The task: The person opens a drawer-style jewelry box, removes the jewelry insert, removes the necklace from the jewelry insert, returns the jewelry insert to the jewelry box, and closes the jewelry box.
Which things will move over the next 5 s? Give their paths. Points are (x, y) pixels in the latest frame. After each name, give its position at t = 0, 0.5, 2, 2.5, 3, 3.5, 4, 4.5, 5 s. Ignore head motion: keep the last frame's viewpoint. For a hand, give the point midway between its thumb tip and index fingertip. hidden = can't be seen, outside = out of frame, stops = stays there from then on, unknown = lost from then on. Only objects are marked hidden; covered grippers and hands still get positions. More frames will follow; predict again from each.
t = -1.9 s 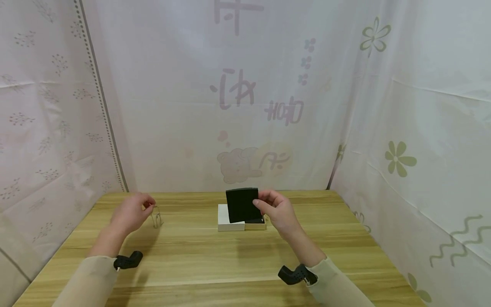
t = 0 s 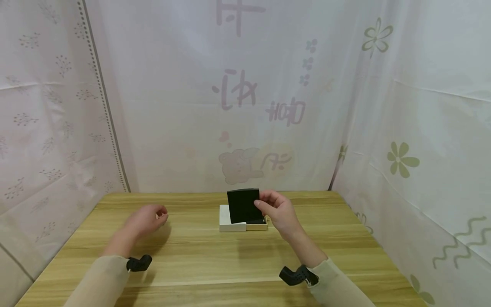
black jewelry insert: (245, 206) (245, 206) (246, 206) (247, 205) (251, 200) (258, 192) (259, 193) (258, 205) (256, 210)
left hand: (177, 217) (204, 213) (235, 219) stops
right hand: (264, 201) (265, 201) (266, 202) (267, 201) (270, 196) (276, 188) (277, 189) (275, 199) (273, 203)

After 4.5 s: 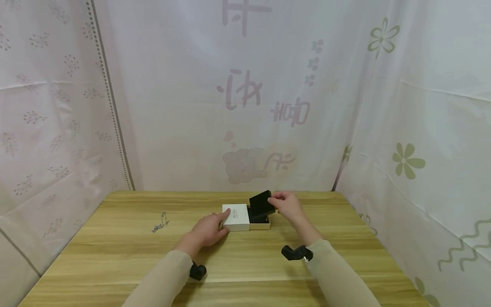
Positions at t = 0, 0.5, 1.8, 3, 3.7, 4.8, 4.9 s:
black jewelry insert: (262, 205) (260, 209) (259, 211) (258, 213) stops
right hand: (278, 199) (276, 203) (277, 207) (271, 207) (273, 212) (276, 210) (278, 209)

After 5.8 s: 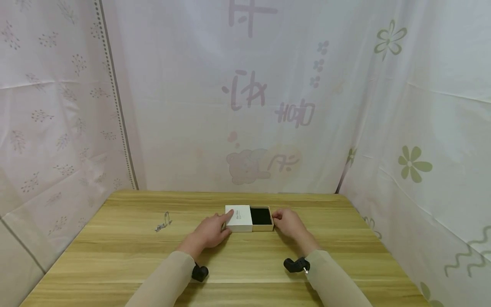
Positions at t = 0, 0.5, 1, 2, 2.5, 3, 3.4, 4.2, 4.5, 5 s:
right hand: (281, 219) (281, 219) (279, 220) (271, 219) (269, 220) (267, 219) (264, 219) (259, 219) stops

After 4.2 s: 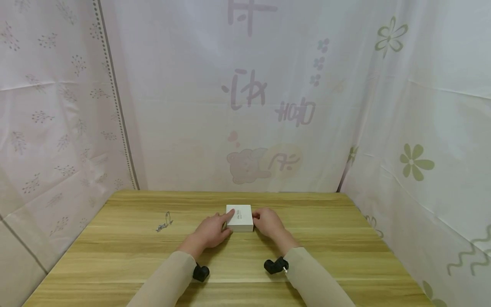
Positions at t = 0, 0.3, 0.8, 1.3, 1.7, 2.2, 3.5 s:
white jewelry box: (239, 217) (239, 217) (239, 217) (239, 217) (239, 217) (240, 217) (238, 202)
left hand: (242, 220) (242, 220) (242, 220) (241, 219) (237, 216) (246, 220) (255, 217)
right hand: (260, 218) (260, 218) (260, 218) (260, 219) (265, 220) (275, 217) (280, 220)

